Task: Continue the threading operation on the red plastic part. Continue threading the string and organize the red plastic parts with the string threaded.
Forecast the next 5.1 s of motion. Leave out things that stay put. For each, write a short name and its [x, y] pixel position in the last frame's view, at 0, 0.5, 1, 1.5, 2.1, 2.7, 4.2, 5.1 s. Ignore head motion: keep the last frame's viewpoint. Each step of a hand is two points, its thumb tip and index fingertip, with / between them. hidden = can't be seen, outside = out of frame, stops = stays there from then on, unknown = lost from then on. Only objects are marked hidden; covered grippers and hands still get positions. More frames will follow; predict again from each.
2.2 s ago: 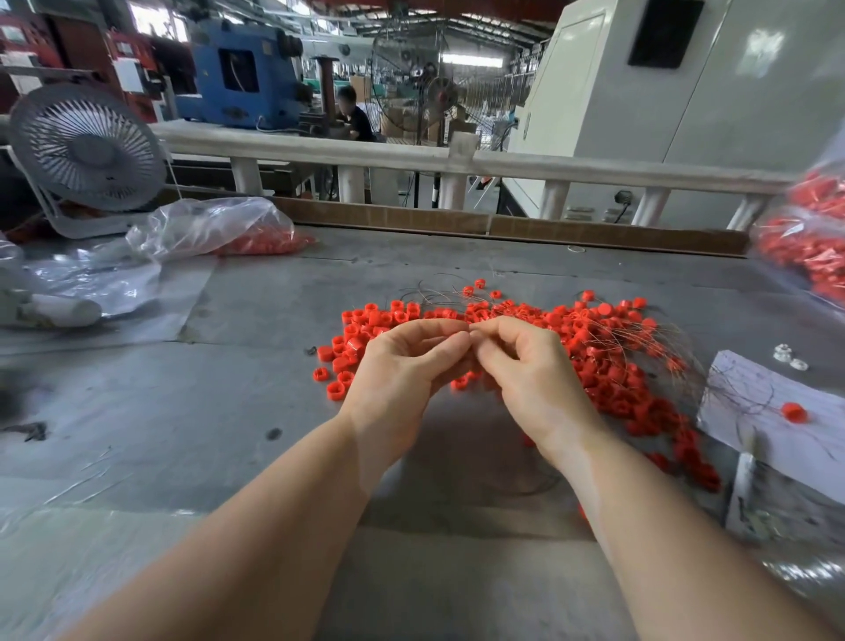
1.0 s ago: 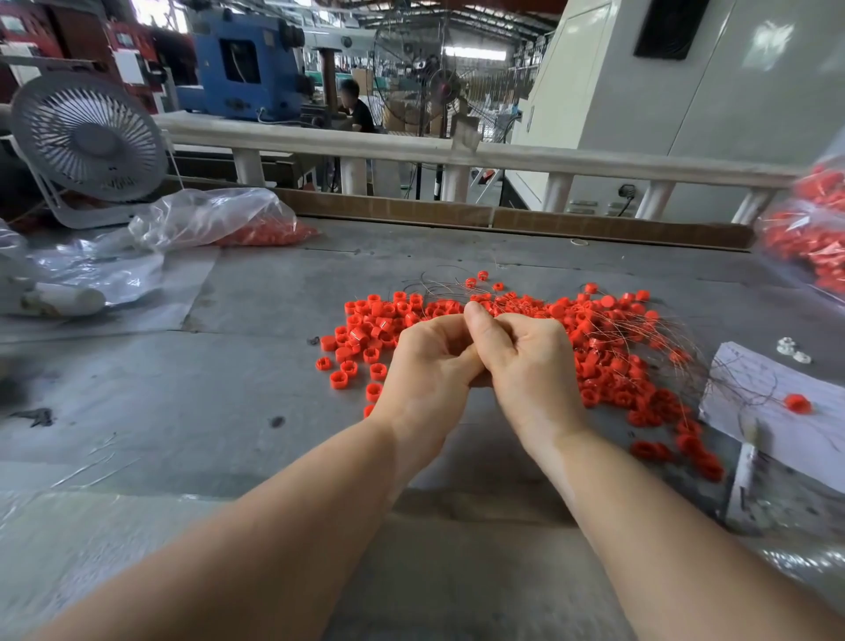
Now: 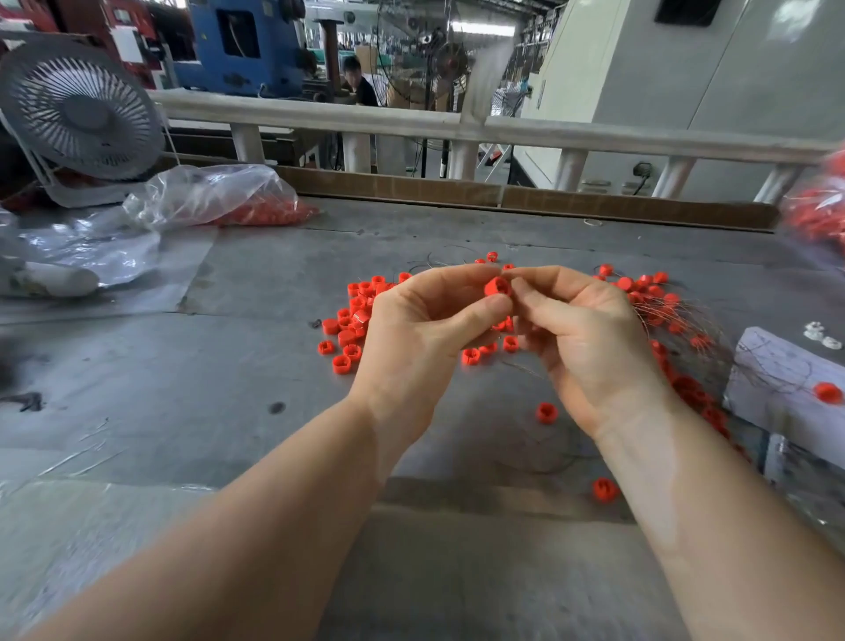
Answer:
red plastic cap with thin string: [496, 287] [492, 285] [490, 278] [493, 273] [465, 283] [450, 290] [434, 288] [467, 300]
left hand: [505, 305]/[508, 274] [515, 300]/[501, 290] [509, 293]/[507, 279] [493, 279]/[523, 287] [474, 290]/[489, 271] [453, 290]/[465, 281] [435, 287]/[446, 279] [469, 300]/[476, 288]
right hand: [502, 284]/[496, 279] [504, 296]/[495, 289] [512, 286]/[498, 279] [511, 287]/[510, 265] [485, 302]/[485, 297] [532, 288]/[530, 301] [588, 271]/[561, 274] [510, 303]/[501, 293]

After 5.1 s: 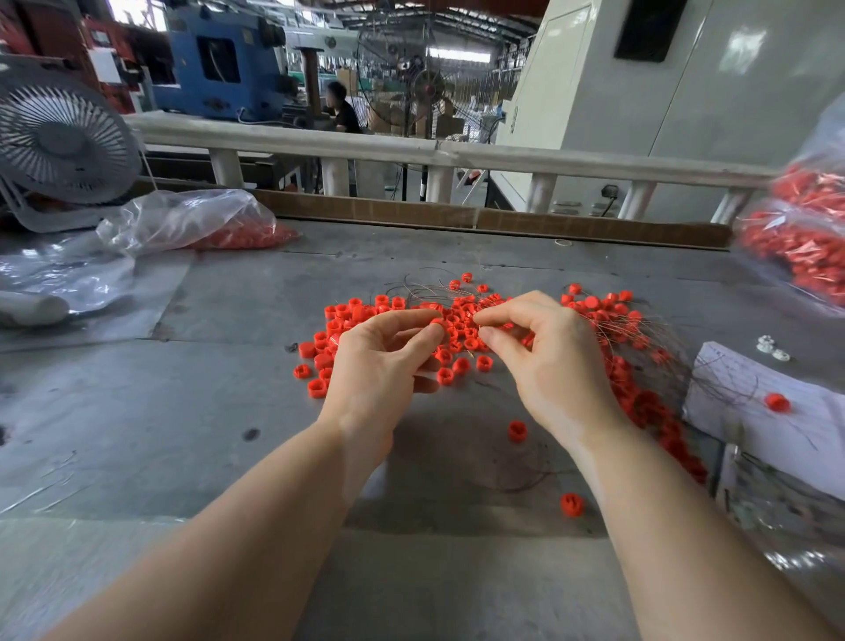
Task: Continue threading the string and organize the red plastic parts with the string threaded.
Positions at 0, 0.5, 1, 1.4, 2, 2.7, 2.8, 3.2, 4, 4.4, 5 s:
red plastic cap with thin string: [437, 324] [455, 303] hidden hidden hidden hidden hidden hidden hidden hidden hidden
small red plastic cap: hidden hidden hidden hidden hidden [404, 357] [408, 357] [411, 357] [407, 357] [365, 429] [365, 429]
thin brown string: hidden hidden hidden hidden hidden hidden hidden [512, 395] [460, 341] [445, 325] [427, 311]
left hand: [439, 324]/[446, 312] [445, 329]/[452, 320] [429, 341]/[436, 324] [428, 348]/[437, 330] [396, 351]/[393, 309] [417, 346]/[420, 334] [421, 347]/[424, 336] [427, 348]/[432, 338] [449, 336]/[456, 329] [416, 313]/[421, 311] [364, 286]/[372, 290]
right hand: [479, 325]/[470, 316] [499, 315]/[490, 317] [583, 312]/[575, 314] [610, 339]/[588, 335] [507, 342]/[483, 320] [490, 362]/[490, 367] [490, 350]/[490, 358] [490, 372]/[505, 385] [451, 342]/[458, 348] [470, 327]/[459, 341] [487, 320]/[483, 341]

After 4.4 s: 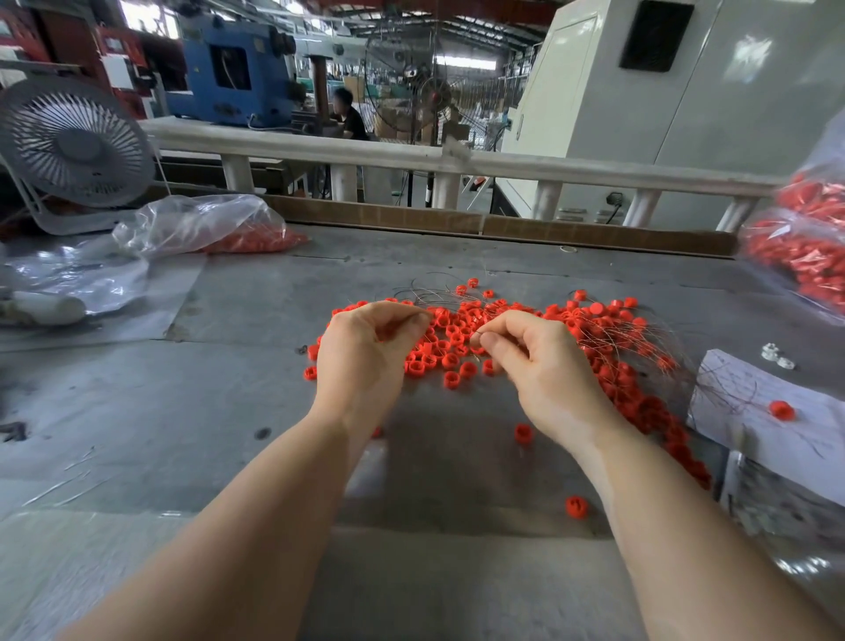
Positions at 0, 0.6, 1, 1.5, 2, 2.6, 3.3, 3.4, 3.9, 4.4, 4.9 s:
small red plastic cap: hidden hidden hidden hidden hidden hidden [450, 338] [451, 335] [453, 318] [456, 314] [458, 323]
thin brown string: [453, 329] [435, 315] [458, 322] [504, 322] [490, 334] [467, 361] [475, 334] [470, 335] [481, 316] [481, 314] [471, 323]
left hand: [425, 317]/[430, 315] [374, 290]/[382, 294] [433, 320]/[438, 313] [409, 329]/[417, 334] [411, 362]/[395, 353] [436, 377]/[438, 359] [445, 343]/[455, 326] [450, 341]/[457, 322] [443, 328]/[456, 295] [450, 328]/[457, 292] [470, 340]/[461, 302]
right hand: [478, 332]/[467, 344] [495, 325]/[490, 345] [478, 330]/[458, 307] [513, 317]/[503, 318] [497, 331]/[492, 337] [472, 358]/[461, 361] [476, 333]/[474, 343] [471, 334]/[468, 341] [482, 318]/[476, 312] [484, 312]/[480, 315] [470, 321]/[467, 325]

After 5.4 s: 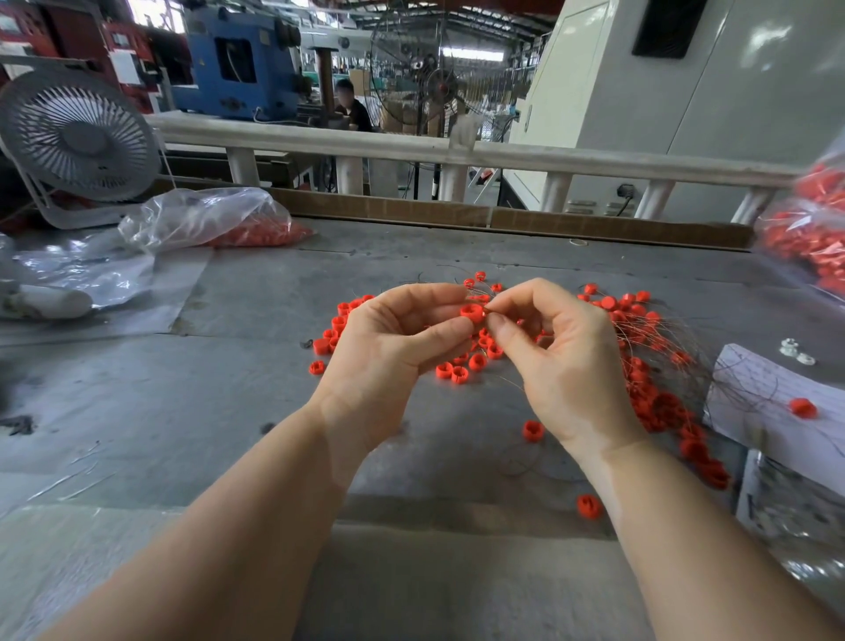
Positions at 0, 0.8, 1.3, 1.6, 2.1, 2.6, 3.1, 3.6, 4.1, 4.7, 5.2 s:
left hand: [472, 331]/[478, 298] [475, 330]/[477, 289] [480, 339]/[470, 283] [486, 337]/[474, 283] [480, 338]/[474, 303] [472, 329]/[478, 295] [474, 329]/[479, 296] [470, 327]/[483, 294] [473, 330]/[485, 296] [454, 321]/[491, 296] [459, 316]/[485, 295]

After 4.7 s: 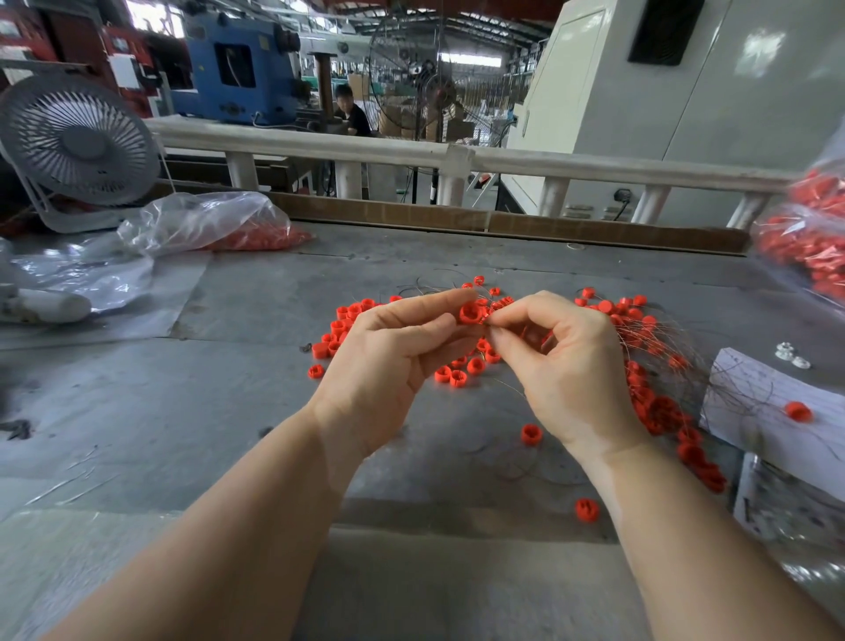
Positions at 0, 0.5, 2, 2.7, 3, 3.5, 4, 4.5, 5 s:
small red plastic cap: [471, 312] [471, 314] [468, 313] [462, 308] [465, 309] [464, 311] [464, 311] [462, 309] [434, 304]
thin brown string: [487, 322] [486, 325] [484, 321] [485, 321] [485, 321] [484, 322] [484, 322] [481, 326] [496, 340]
left hand: [452, 325]/[488, 300] [456, 320]/[482, 300] [456, 328]/[478, 295] [450, 324]/[472, 293] [450, 324]/[472, 290] [451, 330]/[474, 293] [456, 331]/[479, 299] [453, 325]/[476, 299] [428, 317]/[440, 296]
right hand: [487, 325]/[481, 327] [485, 325]/[476, 326] [484, 325]/[476, 319] [479, 321]/[481, 321] [479, 321]/[481, 321] [478, 321]/[479, 320] [475, 325]/[475, 322] [464, 331]/[462, 328] [504, 352]/[489, 332]

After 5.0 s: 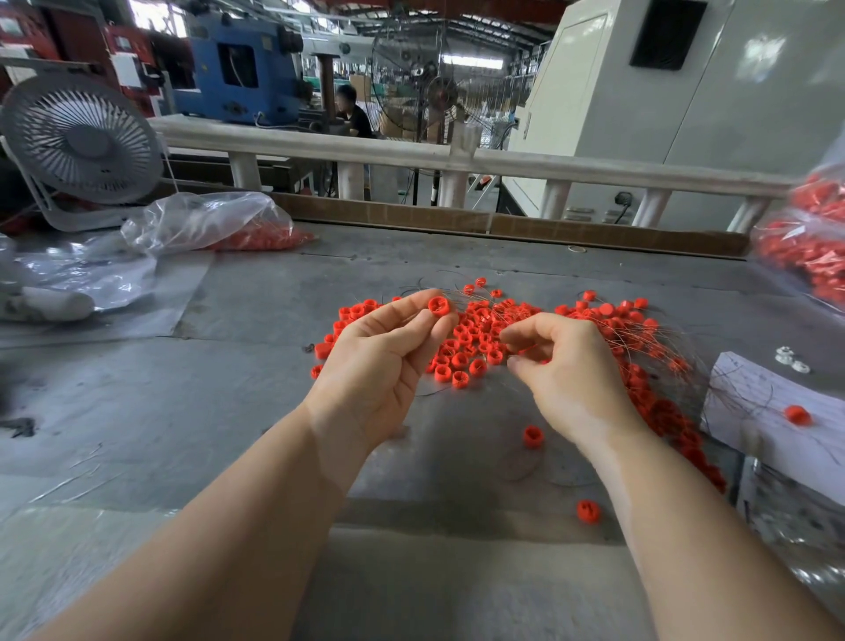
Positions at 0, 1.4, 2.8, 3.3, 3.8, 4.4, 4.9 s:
small red plastic cap: [438, 305] [469, 324] [475, 319] [473, 321] [473, 319] [472, 313] [442, 308]
thin brown string: [499, 341] [486, 330] [491, 326] [489, 326] [490, 325] [494, 321] [526, 338]
left hand: [432, 318]/[445, 297] [456, 332]/[476, 313] [462, 335]/[487, 310] [463, 337]/[484, 309] [462, 338]/[485, 308] [466, 329]/[488, 304] [439, 320]/[454, 301]
right hand: [507, 354]/[492, 334] [481, 331]/[479, 335] [477, 330]/[486, 324] [479, 330]/[487, 322] [476, 329]/[485, 319] [479, 324]/[482, 323] [541, 334]/[534, 337]

